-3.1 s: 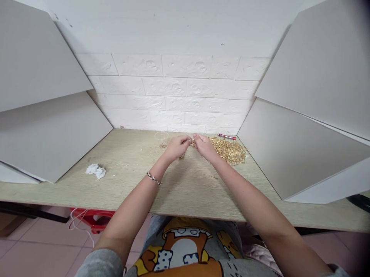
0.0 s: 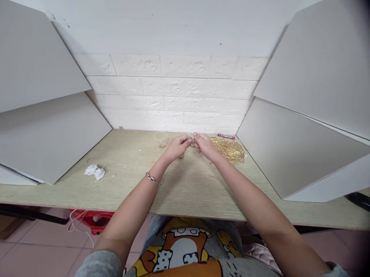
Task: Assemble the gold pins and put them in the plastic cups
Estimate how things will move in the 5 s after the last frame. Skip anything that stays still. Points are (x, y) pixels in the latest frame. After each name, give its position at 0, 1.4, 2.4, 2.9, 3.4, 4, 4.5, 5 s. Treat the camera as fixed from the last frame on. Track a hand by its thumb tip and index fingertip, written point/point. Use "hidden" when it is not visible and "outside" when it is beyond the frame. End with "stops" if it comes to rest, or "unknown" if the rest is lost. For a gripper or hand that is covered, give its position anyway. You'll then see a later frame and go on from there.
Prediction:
left hand: (192, 141)/(193, 146) (192, 142)/(191, 147) (190, 141)/(192, 146) (190, 141)/(191, 146) (190, 141)/(192, 145) (179, 129)/(182, 132) (175, 131)/(177, 135) (175, 130)/(177, 134)
right hand: (193, 131)/(197, 142) (192, 135)/(193, 145) (191, 134)/(194, 144) (193, 131)/(193, 142) (192, 134)/(195, 145) (187, 140)/(188, 142) (178, 149)/(179, 154) (179, 150)/(184, 147)

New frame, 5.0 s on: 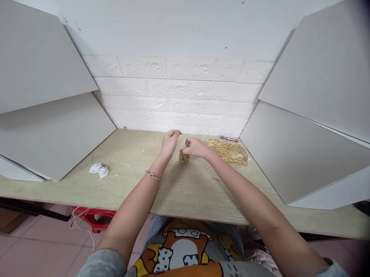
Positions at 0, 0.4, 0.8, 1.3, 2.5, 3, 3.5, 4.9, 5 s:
left hand: (179, 131)/(180, 135) (180, 132)/(182, 136) (179, 132)/(182, 135) (180, 132)/(183, 136) (180, 132)/(182, 135) (180, 132)/(183, 135) (180, 132)/(182, 135) (193, 138)/(195, 142) (193, 138)/(195, 142)

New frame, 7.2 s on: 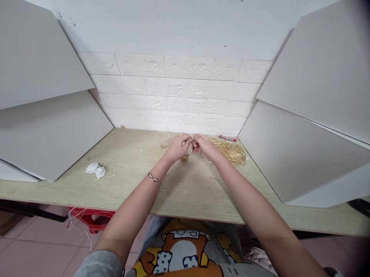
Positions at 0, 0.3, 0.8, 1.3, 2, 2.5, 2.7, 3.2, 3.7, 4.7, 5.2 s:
left hand: (191, 140)/(193, 146) (191, 141)/(193, 146) (191, 140)/(194, 146) (191, 140)/(194, 146) (191, 140)/(194, 146) (190, 142)/(193, 147) (190, 142)/(192, 147) (188, 138)/(189, 140) (162, 135)/(163, 137) (157, 144)/(161, 141) (162, 148)/(165, 148)

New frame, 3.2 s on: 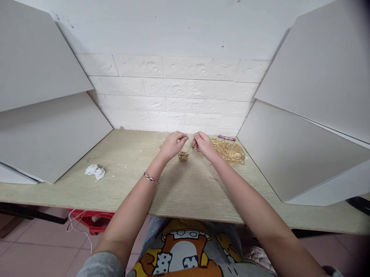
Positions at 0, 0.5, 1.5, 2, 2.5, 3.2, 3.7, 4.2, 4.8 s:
left hand: (187, 138)/(188, 141) (161, 136)/(162, 138) (157, 144)/(160, 141) (161, 149)/(165, 148) (162, 150)/(166, 146) (156, 152)/(164, 151) unknown
right hand: (193, 133)/(194, 140) (192, 136)/(192, 140) (190, 139)/(190, 141) (189, 140)/(189, 143) (189, 141)/(188, 143) (189, 141)/(189, 143) (189, 141)/(188, 143) (189, 141)/(188, 143) (193, 134)/(192, 137)

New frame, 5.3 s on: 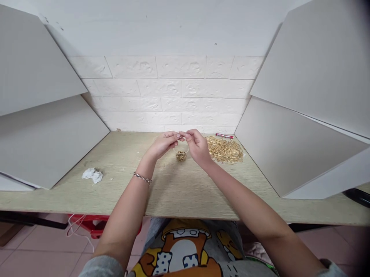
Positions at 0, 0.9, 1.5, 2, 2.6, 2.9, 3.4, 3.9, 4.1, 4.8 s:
left hand: (182, 136)/(183, 138) (182, 136)/(183, 136) (183, 135)/(182, 145) (187, 135)/(186, 145) (186, 136)/(185, 145) (186, 136)/(185, 146) (188, 136)/(186, 146) (188, 135)/(187, 146) (188, 136)/(186, 146) (190, 134)/(189, 145)
right hand: (186, 135)/(184, 137) (189, 129)/(188, 137) (189, 131)/(189, 141) (189, 131)/(189, 142) (189, 131)/(189, 143) (189, 131)/(189, 142) (190, 131)/(190, 142) stops

